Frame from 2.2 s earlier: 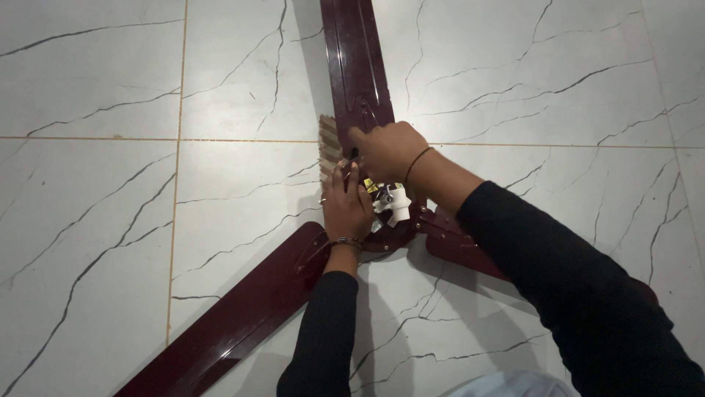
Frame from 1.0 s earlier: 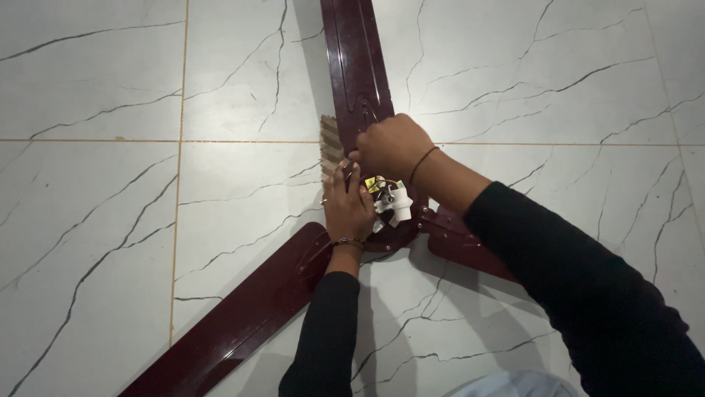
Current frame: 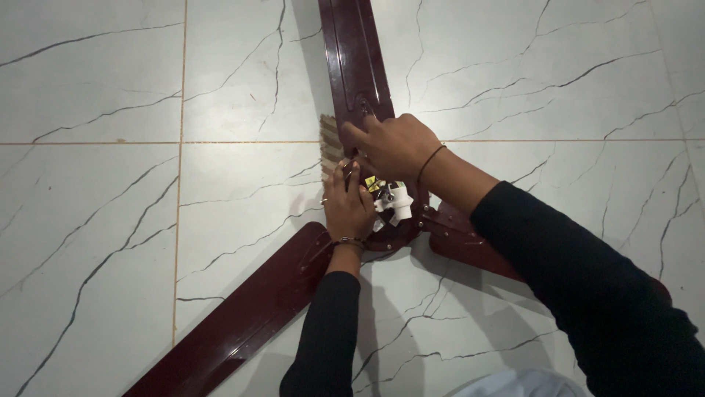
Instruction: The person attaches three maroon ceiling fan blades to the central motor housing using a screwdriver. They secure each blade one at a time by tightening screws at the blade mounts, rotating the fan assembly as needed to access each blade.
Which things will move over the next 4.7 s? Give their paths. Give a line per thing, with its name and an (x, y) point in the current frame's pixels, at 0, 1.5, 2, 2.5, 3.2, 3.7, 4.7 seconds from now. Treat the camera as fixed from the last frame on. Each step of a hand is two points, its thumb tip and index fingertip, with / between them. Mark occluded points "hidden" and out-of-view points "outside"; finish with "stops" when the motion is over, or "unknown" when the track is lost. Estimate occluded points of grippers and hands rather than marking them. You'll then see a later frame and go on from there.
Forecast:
right hand: (358, 159)/(363, 137) (367, 156)/(367, 122) (351, 157)/(373, 146) (379, 162)/(375, 153) (362, 158)/(368, 154) (367, 159)/(369, 155) (346, 148)/(354, 140)

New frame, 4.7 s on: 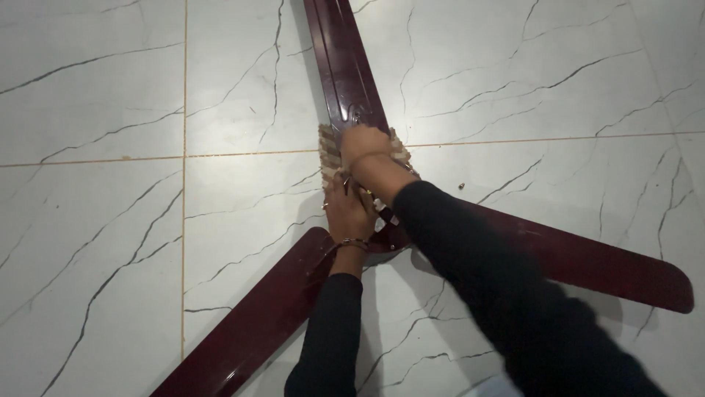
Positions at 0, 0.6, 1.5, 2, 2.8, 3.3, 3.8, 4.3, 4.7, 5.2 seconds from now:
small screwdriver: hidden hidden (377, 162) (365, 134) (359, 136) (355, 135) (365, 141) (357, 144) (352, 138) (346, 131)
left hand: (363, 192)/(355, 173) (366, 190)/(353, 168) (378, 170)/(379, 159) (380, 143)/(378, 149) (346, 125)/(361, 133) (347, 128)/(353, 136) (363, 135)/(373, 141) (349, 142)/(359, 139) (341, 135)/(353, 144) (340, 114)/(341, 126)
right hand: (345, 156)/(353, 147) (363, 165)/(359, 169) (399, 143)/(392, 140) (393, 232)/(404, 206) stops

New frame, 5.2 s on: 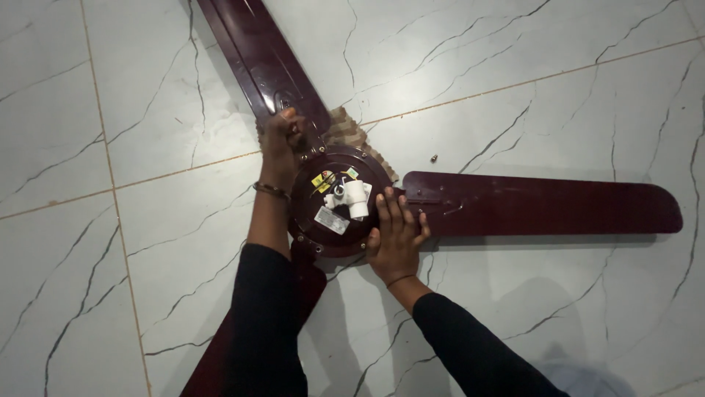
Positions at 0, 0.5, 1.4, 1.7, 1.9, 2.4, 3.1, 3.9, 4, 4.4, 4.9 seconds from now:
small screwdriver: (294, 130) (294, 130) (293, 129) (279, 129) (290, 140) (291, 129) (258, 157) (260, 275) stops
small metal screw: (434, 159) (434, 159) (434, 159) (434, 159) (434, 159) (434, 159) (434, 159) (448, 144) (450, 142) (457, 135) hidden
left hand: (282, 112)/(287, 126) (292, 134)/(311, 130) (281, 105)/(283, 127) (264, 110)/(279, 135) (280, 138)/(301, 142) (281, 126)/(293, 145) (235, 145)/(246, 169) (284, 255)/(284, 246) (286, 256)/(287, 251) (294, 257)/(292, 254) (313, 251)/(292, 249)
right hand: (376, 232)/(381, 198) (375, 231)/(380, 196) (372, 231)/(377, 197) (374, 230)/(379, 196) (374, 231)/(380, 197) (374, 233)/(379, 199) (372, 232)/(378, 199) (440, 140)/(439, 127) (440, 141)/(444, 131) (442, 138)/(442, 134) (347, 239)/(335, 235)

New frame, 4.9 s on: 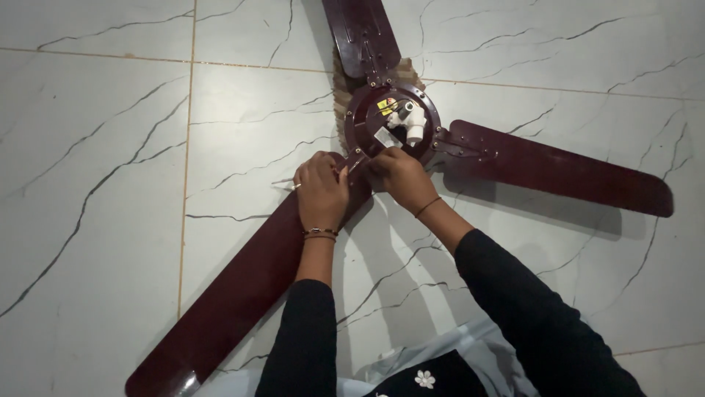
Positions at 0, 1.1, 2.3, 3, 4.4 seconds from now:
small screwdriver: (294, 182) (296, 182) (442, 135) (438, 150) (389, 158)
left hand: (346, 171)/(331, 162) (348, 169)/(333, 161) (388, 168)/(378, 151) (383, 169)/(378, 158) (382, 170)/(378, 161)
right hand: (379, 168)/(370, 161) (385, 165)/(374, 158) (431, 142)/(454, 94) (423, 155)/(440, 122) (396, 162)/(404, 153)

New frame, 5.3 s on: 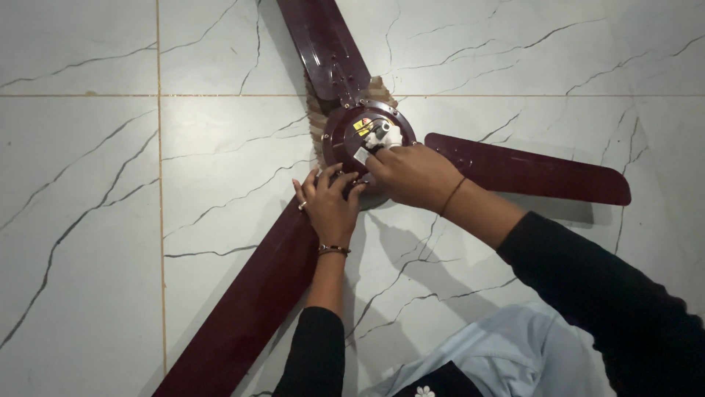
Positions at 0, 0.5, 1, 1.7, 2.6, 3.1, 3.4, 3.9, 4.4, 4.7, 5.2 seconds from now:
left hand: (361, 186)/(355, 181) (355, 187)/(353, 183) (353, 185)/(351, 182) (357, 185)/(349, 182) (348, 187)/(347, 177) (353, 184)/(344, 180) (354, 186)/(344, 177) (354, 185)/(347, 181) (353, 184)/(346, 184) (349, 187)/(345, 183) (342, 189)/(340, 175)
right hand: (375, 183)/(381, 170) (381, 190)/(376, 181) (389, 196)/(376, 182) (370, 175)/(390, 173) (356, 192)/(371, 191) (373, 184)/(371, 174) (359, 178)/(377, 182) (368, 190)/(378, 181) (360, 179)/(371, 170) (361, 186)/(371, 181) (347, 194)/(346, 183)

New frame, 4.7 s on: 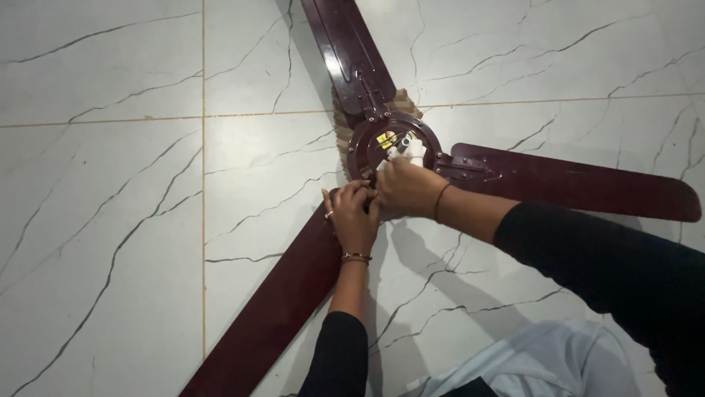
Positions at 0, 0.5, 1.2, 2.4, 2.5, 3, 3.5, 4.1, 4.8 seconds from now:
left hand: (377, 199)/(373, 195) (371, 201)/(369, 188) (378, 198)/(363, 170) (382, 240)/(333, 186) stops
right hand: (388, 198)/(398, 193) (375, 206)/(374, 195) (385, 195)/(391, 187) (388, 195)/(391, 194) (389, 201)/(392, 196) (401, 202)/(407, 198) (408, 198)/(407, 189) (402, 203)/(408, 202) (367, 199)/(367, 205)

